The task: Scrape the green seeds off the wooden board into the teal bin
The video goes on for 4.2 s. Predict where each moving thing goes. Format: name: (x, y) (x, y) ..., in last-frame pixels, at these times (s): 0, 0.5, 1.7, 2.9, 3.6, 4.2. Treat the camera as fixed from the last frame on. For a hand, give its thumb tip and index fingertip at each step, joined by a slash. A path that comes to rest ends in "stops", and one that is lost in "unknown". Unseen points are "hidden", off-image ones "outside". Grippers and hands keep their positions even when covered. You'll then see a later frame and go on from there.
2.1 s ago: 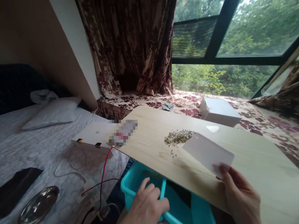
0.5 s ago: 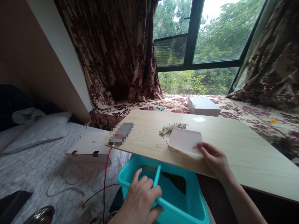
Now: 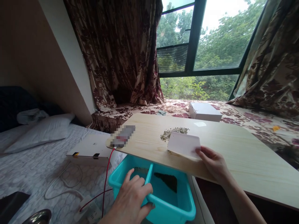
white plastic scraper card: (184, 145) (184, 148) (184, 141) (190, 138) (187, 139) (185, 141)
teal two-compartment bin: (150, 187) (151, 186) (167, 189) (155, 182) (154, 187) (154, 187)
left hand: (149, 202)/(149, 198) (150, 202)/(149, 197) (167, 212)/(162, 201) (154, 191)/(151, 195) (155, 211)/(152, 199) (154, 208)/(151, 200)
right hand: (196, 150)/(193, 148) (198, 151)/(196, 150) (196, 146)/(193, 145) (200, 143)/(199, 141) (198, 144)/(195, 143) (197, 146)/(194, 145)

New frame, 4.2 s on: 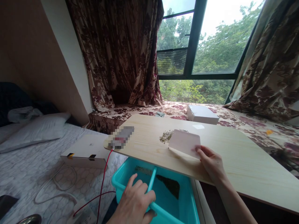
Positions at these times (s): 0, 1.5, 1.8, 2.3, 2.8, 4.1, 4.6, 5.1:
white plastic scraper card: (185, 143) (185, 148) (193, 143) (191, 143) (188, 143) (179, 139) stops
teal two-compartment bin: (153, 190) (158, 195) (158, 194) (152, 189) (168, 192) (144, 187) (143, 187) (146, 188)
left hand: (152, 211)/(150, 202) (152, 214)/(153, 218) outside/(155, 213) (154, 211)/(149, 205) outside/(163, 207) (148, 205)/(143, 198) (147, 204)/(142, 198) (149, 209)/(142, 199)
right hand: (197, 148)/(194, 146) (197, 154)/(196, 151) (203, 150)/(202, 147) (202, 150)/(200, 148) (199, 150)/(196, 150) (189, 144)/(186, 143) stops

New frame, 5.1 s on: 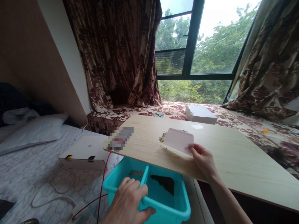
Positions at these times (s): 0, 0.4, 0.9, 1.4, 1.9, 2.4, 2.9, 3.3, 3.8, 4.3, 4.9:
white plastic scraper card: (179, 141) (172, 141) (172, 154) (186, 136) (184, 140) (186, 140) (186, 141) (185, 142) (188, 143) (183, 140) (178, 143)
left hand: (149, 210)/(143, 201) (143, 209)/(137, 201) (145, 210)/(139, 201) (147, 213)/(140, 205) stops
right hand: (189, 146)/(186, 145) (183, 145)/(181, 146) (187, 156)/(185, 156) (195, 142)/(192, 141) (194, 145)/(192, 144) (197, 146)/(193, 144) (197, 146)/(194, 144) (196, 146)/(193, 144) (200, 147)/(196, 145) (194, 146)/(191, 144) (189, 147)/(186, 146)

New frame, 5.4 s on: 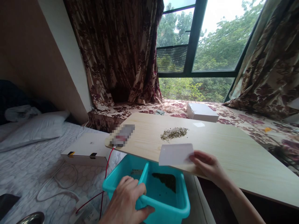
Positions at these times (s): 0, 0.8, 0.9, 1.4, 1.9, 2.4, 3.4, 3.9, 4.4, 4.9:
white plastic scraper card: (176, 154) (192, 138) (192, 137) (194, 138) (193, 138) (190, 138) (183, 141) (178, 143) (170, 156) (184, 136)
teal two-compartment bin: (146, 186) (164, 191) (165, 189) (155, 182) (157, 182) (158, 186) (166, 186) (167, 186) (165, 187) (154, 185)
left hand: (149, 208)/(141, 201) (175, 216)/(162, 202) (178, 215)/(164, 202) (161, 208)/(153, 190) (166, 205)/(156, 189) (166, 209)/(156, 195) (164, 195)/(162, 196) (179, 212)/(164, 197) (174, 215)/(163, 198) (157, 204)/(150, 196)
right hand: (190, 155)/(188, 154) (200, 144)/(197, 143) (200, 144)/(198, 144) (200, 143)/(201, 142) (202, 144)/(201, 142) (200, 143)/(198, 141) (195, 144)/(192, 143) (189, 148)/(187, 148) (185, 157)/(183, 157) (194, 142)/(191, 142)

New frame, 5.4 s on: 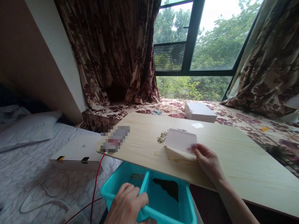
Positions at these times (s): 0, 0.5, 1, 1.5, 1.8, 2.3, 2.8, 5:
white plastic scraper card: (181, 141) (183, 144) (182, 143) (180, 144) (178, 142) (173, 140) (175, 142) (188, 143)
teal two-compartment bin: (146, 194) (144, 192) (143, 191) (144, 192) (141, 190) (138, 190) (141, 195) hidden
left hand: (149, 218)/(142, 208) (148, 211)/(141, 206) (146, 214)/(141, 205) (146, 216)/(140, 207) (143, 216)/(137, 206) (139, 215)/(135, 207) (143, 213)/(138, 207) unknown
right hand: (193, 147)/(190, 147) (195, 149)/(192, 147) (194, 148)/(191, 147) (192, 149)/(190, 149) (190, 147)/(187, 146) (184, 145)/(182, 145) (186, 147)/(184, 146) (200, 148)/(197, 147)

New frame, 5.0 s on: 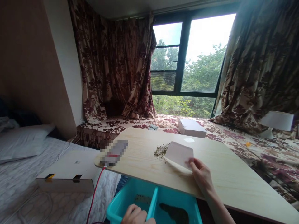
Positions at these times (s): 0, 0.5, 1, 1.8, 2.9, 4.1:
white plastic scraper card: (179, 154) (186, 160) (181, 157) (175, 156) stops
teal two-compartment bin: hidden (155, 214) (151, 218) (139, 211) (138, 208) (137, 211)
right hand: (189, 158)/(187, 158) (196, 165)/(195, 163) (191, 163)/(189, 161) (185, 160)/(183, 160) stops

